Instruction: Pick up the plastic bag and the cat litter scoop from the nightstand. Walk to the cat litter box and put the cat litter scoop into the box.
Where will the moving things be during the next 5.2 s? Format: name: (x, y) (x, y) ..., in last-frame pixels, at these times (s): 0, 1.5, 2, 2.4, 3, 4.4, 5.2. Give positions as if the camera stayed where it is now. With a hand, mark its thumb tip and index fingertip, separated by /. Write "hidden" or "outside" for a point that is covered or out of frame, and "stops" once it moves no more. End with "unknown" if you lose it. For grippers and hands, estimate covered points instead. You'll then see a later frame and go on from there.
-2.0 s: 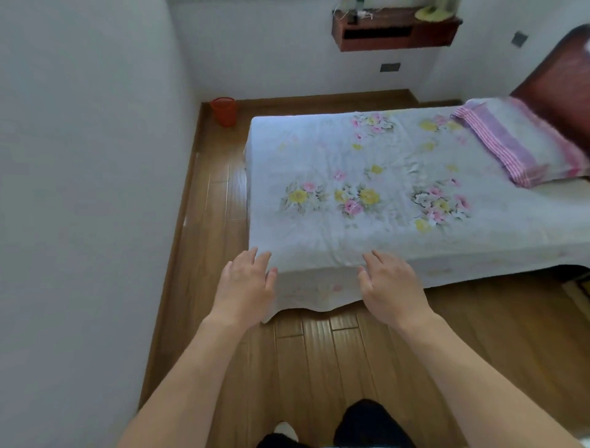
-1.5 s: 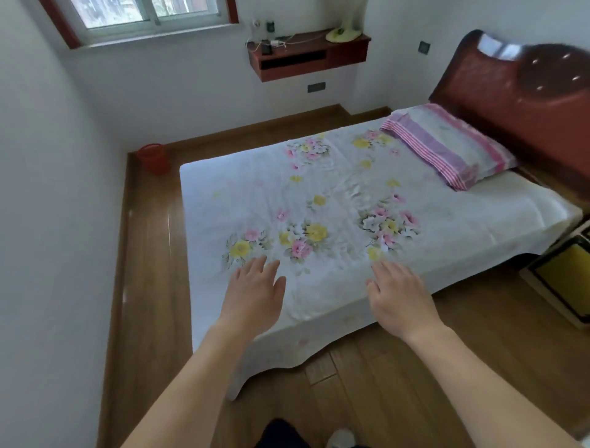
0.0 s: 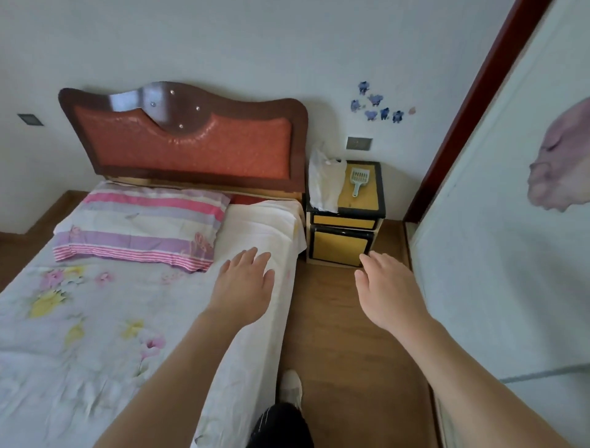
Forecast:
clear plastic bag with smiley face: (325, 181) (325, 181) (329, 180) (326, 180) (329, 161) (158, 224) outside
light blue cat litter scoop: (359, 180) (359, 180) (358, 179) (359, 180) (362, 159) (190, 184) outside
left hand: (271, 267)/(269, 250) (324, 167)/(322, 166) (330, 189)/(321, 182) (323, 190)/(325, 185) (322, 169)/(324, 162) (183, 261)/(165, 248) outside
right hand: (358, 269)/(359, 254) (356, 171)/(357, 175) (350, 184)/(355, 190) (353, 188)/(356, 192) (356, 169)/(360, 171) (213, 203)/(225, 204) outside

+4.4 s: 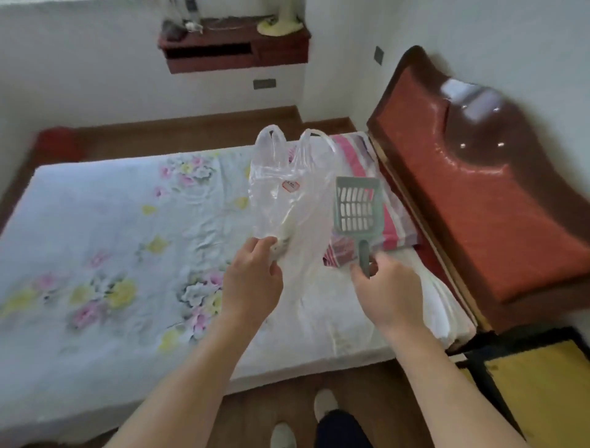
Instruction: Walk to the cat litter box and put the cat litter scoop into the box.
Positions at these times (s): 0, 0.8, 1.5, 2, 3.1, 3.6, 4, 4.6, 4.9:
clear plastic bag with smiley face: (293, 222) outside outside hidden hidden hidden outside outside outside
light blue cat litter scoop: (360, 220) outside outside hidden hidden hidden outside outside outside
left hand: (268, 269)/(273, 245) outside outside unknown
right hand: (350, 261)/(359, 275) outside/(17, 334) outside unknown

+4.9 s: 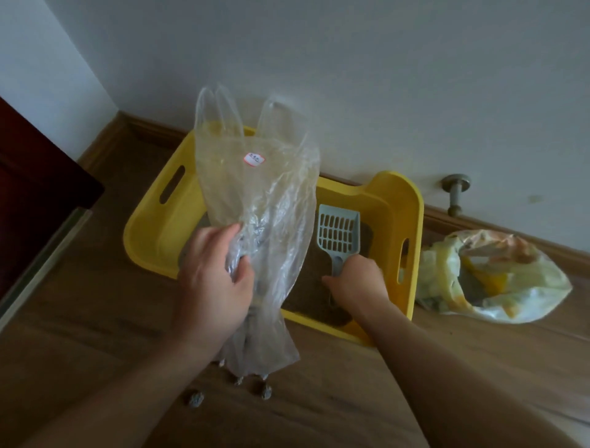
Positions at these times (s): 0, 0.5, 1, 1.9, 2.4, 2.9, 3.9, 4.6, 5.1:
clear plastic bag with smiley face: (260, 226) (257, 230) (195, 215) (162, 437) outside outside (129, 412) (151, 430) (190, 406)
light blue cat litter scoop: (338, 242) (323, 258) stops
left hand: (241, 258)/(235, 226) (243, 261)/(235, 227) (157, 294)/(144, 247) (97, 415)/(60, 299) (95, 394)/(77, 403) outside outside/(125, 391) outside/(141, 357) (168, 447)/(142, 353)
right hand: (327, 274)/(342, 267) (326, 260)/(342, 258) (246, 164)/(265, 161) (191, 437)/(179, 436) (263, 437)/(244, 395) unknown

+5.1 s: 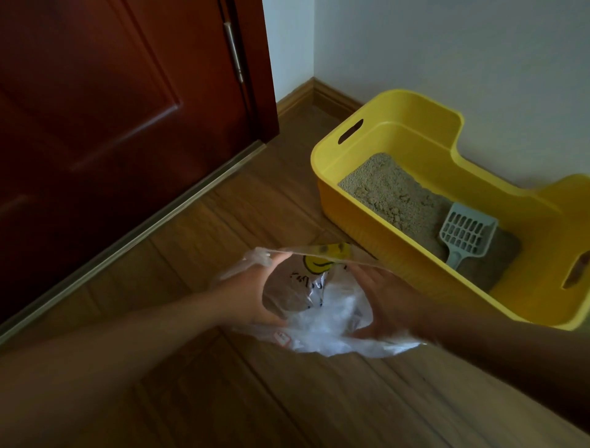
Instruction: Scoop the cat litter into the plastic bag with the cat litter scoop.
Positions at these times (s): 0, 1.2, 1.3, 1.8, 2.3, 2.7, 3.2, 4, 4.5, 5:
clear plastic bag with smiley face: (313, 303) (308, 297) (311, 298) (310, 296) (314, 296) (308, 295) (310, 303) (322, 288) (329, 284) (335, 282)
light blue cat litter scoop: (465, 238) (465, 238) (465, 238) (465, 238) (465, 238) (465, 238) (465, 238) (465, 238) (465, 238) (453, 226)
left hand: (290, 323)/(289, 248) (310, 273)/(322, 266) (304, 272)/(315, 271) (273, 268)/(286, 265) (284, 250)/(299, 254) (288, 250)/(299, 253) (297, 254)/(309, 253) (330, 227)/(347, 222) (334, 229)/(348, 220) (340, 234)/(353, 223)
right hand: (341, 341)/(339, 259) (341, 321)/(324, 291) (341, 310)/(337, 307) (372, 320)/(376, 327) (372, 318)/(373, 323) (368, 310)/(366, 312) (369, 321)/(363, 313) (436, 219)/(446, 207) (440, 248)/(457, 253) (447, 252)/(455, 251)

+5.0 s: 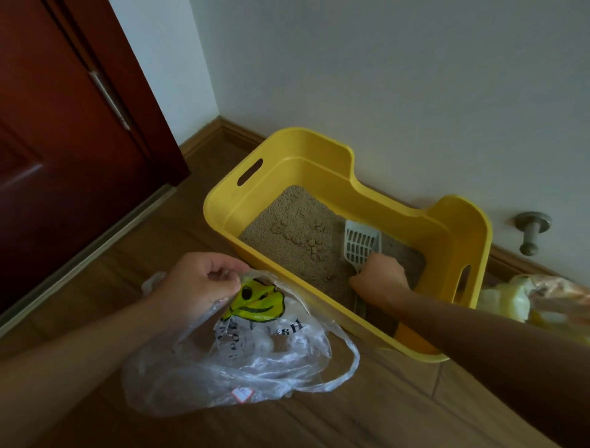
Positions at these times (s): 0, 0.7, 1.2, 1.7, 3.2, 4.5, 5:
clear plastic bag with smiley face: (235, 344) (253, 348) (243, 345) (238, 342) (231, 335) (226, 340) (216, 347)
light blue cat litter scoop: (361, 253) (325, 235) (365, 275) (373, 286) (279, 236) (310, 238) (285, 293)
clumps of cat litter: (301, 240) (301, 240) (301, 240) (301, 240) (272, 229) (305, 231) (274, 288)
left hand: (239, 287)/(249, 273) (254, 280)/(265, 267) (248, 285)/(262, 271) (245, 280)/(259, 266) (246, 272)/(256, 256) (227, 282)/(236, 277) (208, 288)/(228, 274)
right hand: (358, 280)/(366, 278) (353, 265)/(346, 253) (405, 275)/(402, 282) (396, 280)/(404, 282) (301, 248)/(298, 242) (350, 251)/(340, 239) (337, 296)/(323, 283)

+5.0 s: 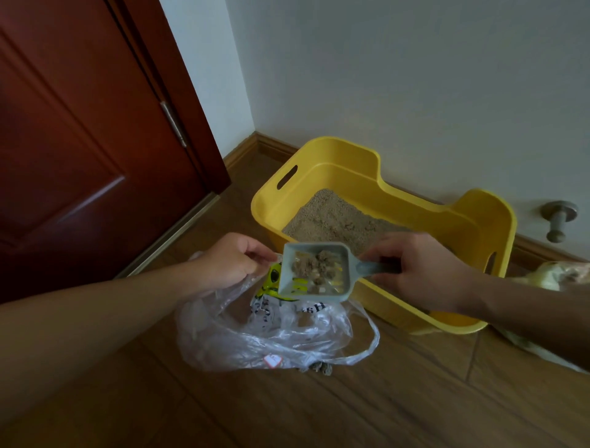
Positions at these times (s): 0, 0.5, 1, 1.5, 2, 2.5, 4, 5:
clear plastic bag with smiley face: (267, 321) (255, 326) (248, 320) (248, 322) (267, 318) (281, 309) (279, 298) (277, 307)
light blue cat litter scoop: (327, 272) (286, 318) (276, 307) (279, 309) (335, 253) (403, 255) (322, 219) (343, 219)
clumps of cat litter: (316, 270) (278, 318) hidden hidden hidden hidden hidden hidden
left hand: (259, 273)/(275, 260) (257, 279)/(268, 267) (247, 276)/(259, 263) (244, 276)/(255, 264) (263, 268)/(274, 257) (288, 257)/(300, 244) (294, 254)/(303, 240) (279, 259)/(291, 247)
right hand: (372, 275)/(359, 264) (330, 307)/(328, 307) (316, 298)/(320, 312) (321, 296)/(308, 306) (384, 271)/(373, 256) (441, 257)/(430, 262) (346, 228)/(342, 223) (380, 231)/(371, 222)

